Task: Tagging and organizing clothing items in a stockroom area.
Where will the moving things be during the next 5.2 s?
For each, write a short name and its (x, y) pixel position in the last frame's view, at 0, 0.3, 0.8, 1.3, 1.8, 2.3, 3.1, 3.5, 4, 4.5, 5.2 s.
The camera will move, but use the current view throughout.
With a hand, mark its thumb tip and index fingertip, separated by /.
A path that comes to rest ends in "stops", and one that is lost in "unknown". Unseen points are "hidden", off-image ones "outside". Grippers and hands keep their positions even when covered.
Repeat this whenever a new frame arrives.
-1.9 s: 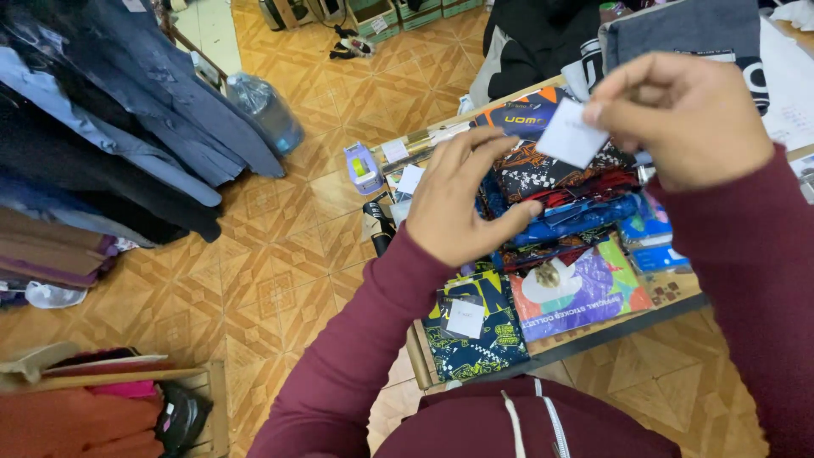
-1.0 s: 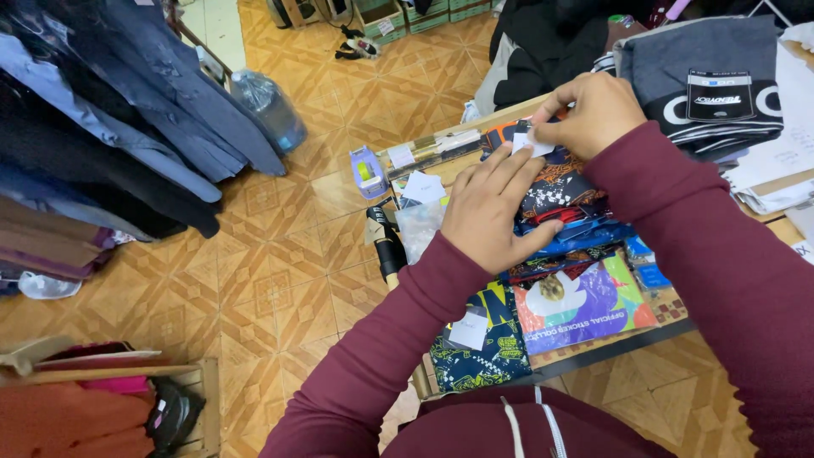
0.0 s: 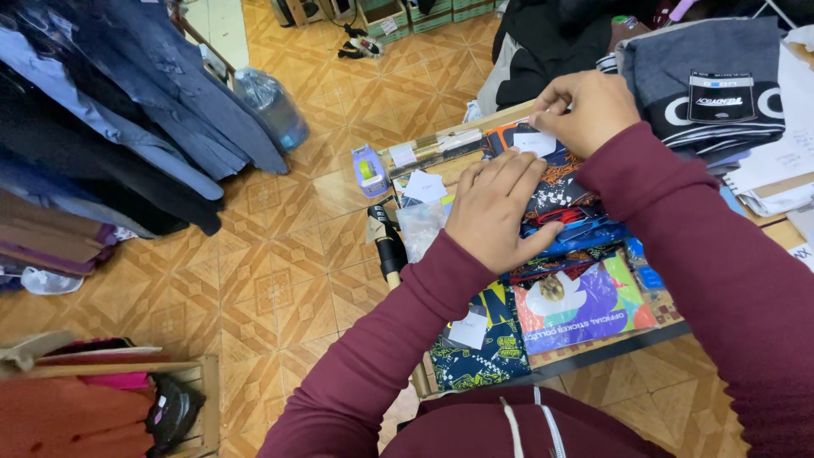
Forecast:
orange and navy patterned boxers: (555, 178) (555, 178) (555, 178) (555, 178) (552, 177) (520, 164) (430, 380) (457, 365) (475, 360) outside outside
navy and yellow patterned boxers: (478, 337) (478, 337) (478, 337) (478, 337) (478, 337) (478, 337) (472, 312) (470, 304) (502, 324) hidden hidden
white paper price label: (534, 144) (537, 144) (520, 152) (552, 155) (544, 154) (490, 245) (413, 378) (449, 364) (499, 386) outside outside
left hand: (557, 227)/(541, 161) (558, 227)/(542, 165) (549, 235)/(544, 166) (544, 219)/(547, 183) (544, 203)/(529, 195) (435, 203)/(478, 219) (402, 332)/(405, 317) (433, 315)/(431, 298) (474, 366)/(472, 324) (442, 320)/(432, 292) (492, 325)/(489, 305)
right hand: (538, 115)/(544, 109) (541, 113)/(541, 110) (526, 122)/(533, 125) (571, 213)/(574, 175) (579, 222)/(561, 178) (578, 172)/(568, 148) (469, 440)/(457, 418) (473, 356)/(506, 304) (502, 380)/(525, 294) outside (752, 95)/(729, 50)

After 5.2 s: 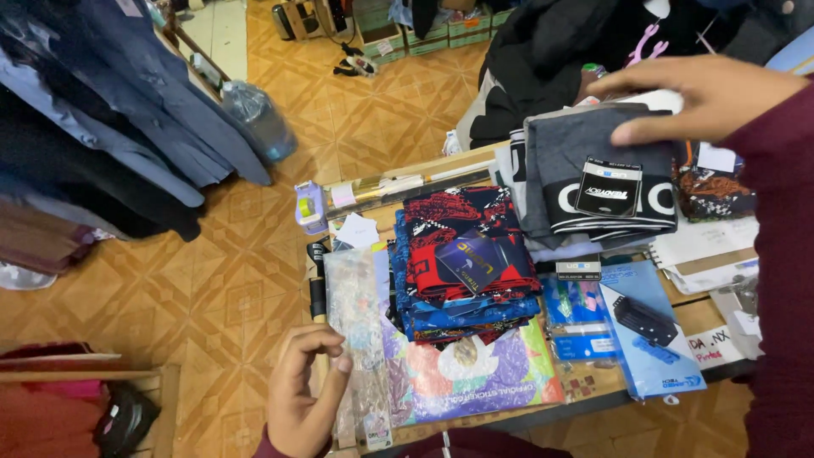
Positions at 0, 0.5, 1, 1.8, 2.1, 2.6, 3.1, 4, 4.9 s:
dark grey boxers with lettered waistband: (600, 172) (611, 160) (522, 246) (400, 364) (380, 382) stops
white paper price label: hidden hidden hidden (334, 238) (334, 238) (342, 242) (320, 398) (353, 393) (357, 395)
left hand: (344, 361)/(338, 342) (354, 367)/(347, 349) outside/(417, 388) (364, 330)/(359, 305) (367, 238)/(355, 219) (368, 233)/(361, 225) (344, 349)/(349, 343) (336, 174)/(339, 176) (346, 169)/(341, 177)
right hand: (622, 132)/(608, 84) (632, 138)/(625, 112) unknown

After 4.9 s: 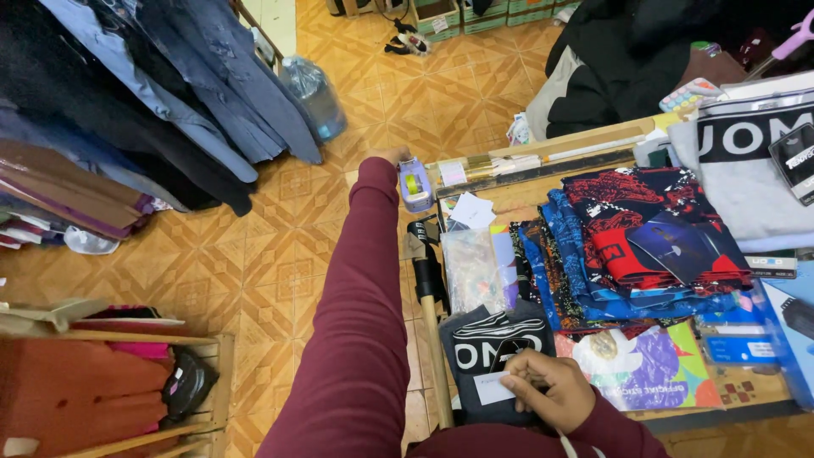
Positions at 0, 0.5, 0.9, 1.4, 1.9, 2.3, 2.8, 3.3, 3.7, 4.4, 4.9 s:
white paper price label: (493, 387) (493, 385) (504, 362) (495, 430) outside (495, 421) (494, 398) stops
left hand: (408, 152)/(401, 161) (396, 151)/(382, 156) (425, 239)/(429, 237) (481, 412)/(481, 405) (482, 443)/(475, 435) (489, 403)/(488, 379) (481, 385)/(464, 368) (490, 372)/(467, 372) (478, 364)/(479, 351) (478, 371)/(481, 357) (474, 371)/(476, 362)
right hand: (509, 381)/(509, 381) (509, 379)/(510, 379) (525, 365)/(520, 364) (515, 412)/(510, 405) (509, 444)/(507, 441) (511, 401)/(510, 402) (507, 382)/(509, 386) (508, 382)/(507, 387) (513, 376)/(513, 382) (508, 379)/(510, 383) (506, 385)/(513, 391)

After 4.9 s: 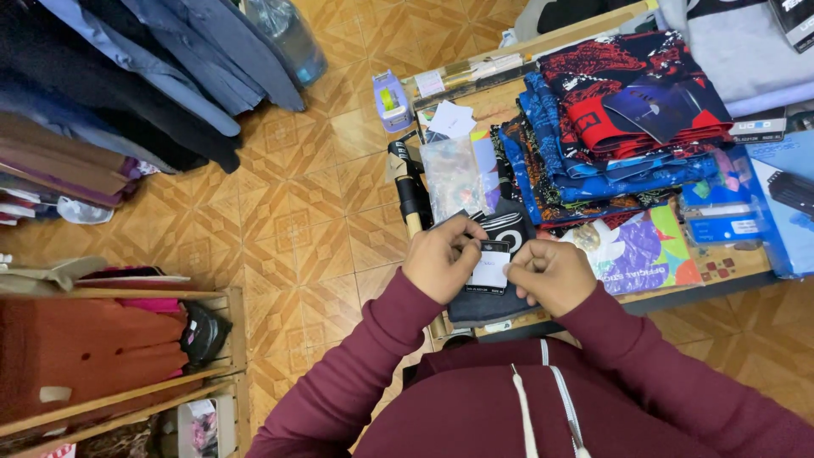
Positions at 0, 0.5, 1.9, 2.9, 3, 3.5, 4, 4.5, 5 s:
orange and navy patterned boxers: hidden hidden outside outside outside outside outside outside (533, 263)
white paper price label: hidden hidden outside outside outside outside outside outside (485, 268)
white paper price label: (490, 268) (492, 265) (502, 263) (560, 241) stops
left hand: (475, 245)/(479, 237) (473, 241)/(479, 234) (477, 249)/(483, 231) (460, 237)/(463, 229) (459, 237)/(462, 230) (460, 237)/(463, 228) (447, 243)/(449, 235) (459, 251)/(455, 227) (543, 284)/(573, 238)
right hand: (507, 270)/(512, 277) (508, 266)/(518, 267) (484, 273)/(499, 276) outside outside outside outside outside (806, 266)/(788, 248)

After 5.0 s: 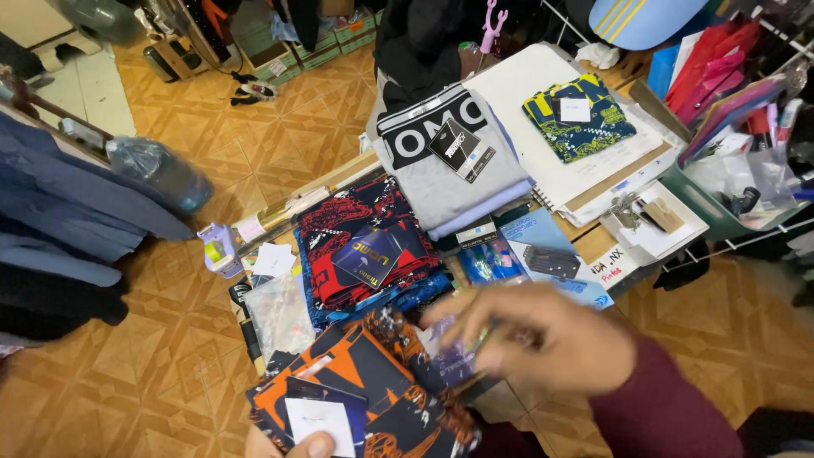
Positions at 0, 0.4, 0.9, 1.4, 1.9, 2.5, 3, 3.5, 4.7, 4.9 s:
orange and navy patterned boxers: (362, 397) (356, 401) (459, 356) (409, 383) hidden hidden hidden hidden hidden hidden
white paper price label: (319, 425) (349, 434) (452, 343) hidden hidden hidden hidden hidden hidden hidden
white paper price label: (575, 109) (575, 109) (562, 109) (499, 142) (484, 139) (492, 134) (481, 114) (474, 148) stops
left hand: (355, 427)/(376, 365) (370, 425)/(362, 365) (451, 357)/(429, 327) (393, 353)/(370, 335) (485, 165)/(476, 158) (483, 155)/(478, 137) (468, 150)/(465, 135) (463, 150)/(458, 133) stops
right hand: (490, 345)/(487, 328) (603, 99)/(607, 81) (571, 128)/(560, 93) (515, 150)/(497, 125) (494, 144)/(486, 126) (492, 134)/(494, 123) (473, 114)/(477, 106) (489, 152)/(483, 146) (485, 133)/(491, 131) (485, 140)/(489, 133)

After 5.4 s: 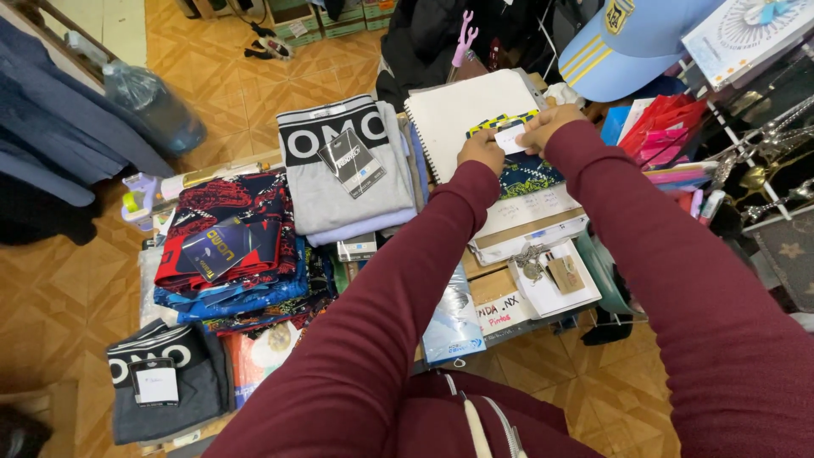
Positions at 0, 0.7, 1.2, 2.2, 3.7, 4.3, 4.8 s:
orange and navy patterned boxers: hidden hidden hidden (305, 338) (416, 345) (487, 199) hidden
dark grey boxers with lettered waistband: (168, 382) (168, 382) (168, 382) (168, 382) (168, 382) (168, 382) (199, 397)
white paper price label: hidden hidden hidden hidden (417, 371) (478, 193) hidden
white paper price label: (156, 384) (156, 384) (156, 384) (156, 384) (156, 384) (156, 384) (196, 400)
white paper price label: (510, 139) (507, 139) (508, 140) (512, 144) (496, 223) hidden hidden
left hand: (495, 144)/(496, 133) (503, 151)/(493, 136) (505, 144)/(493, 135) (505, 144)/(487, 139) (389, 414)/(395, 383) outside (202, 402)/(174, 410)
right hand: (515, 140)/(523, 136) (510, 136)/(518, 134) (509, 136)/(517, 134) (500, 135)/(503, 129) (466, 364)/(434, 325) (497, 182)/(500, 160) unknown

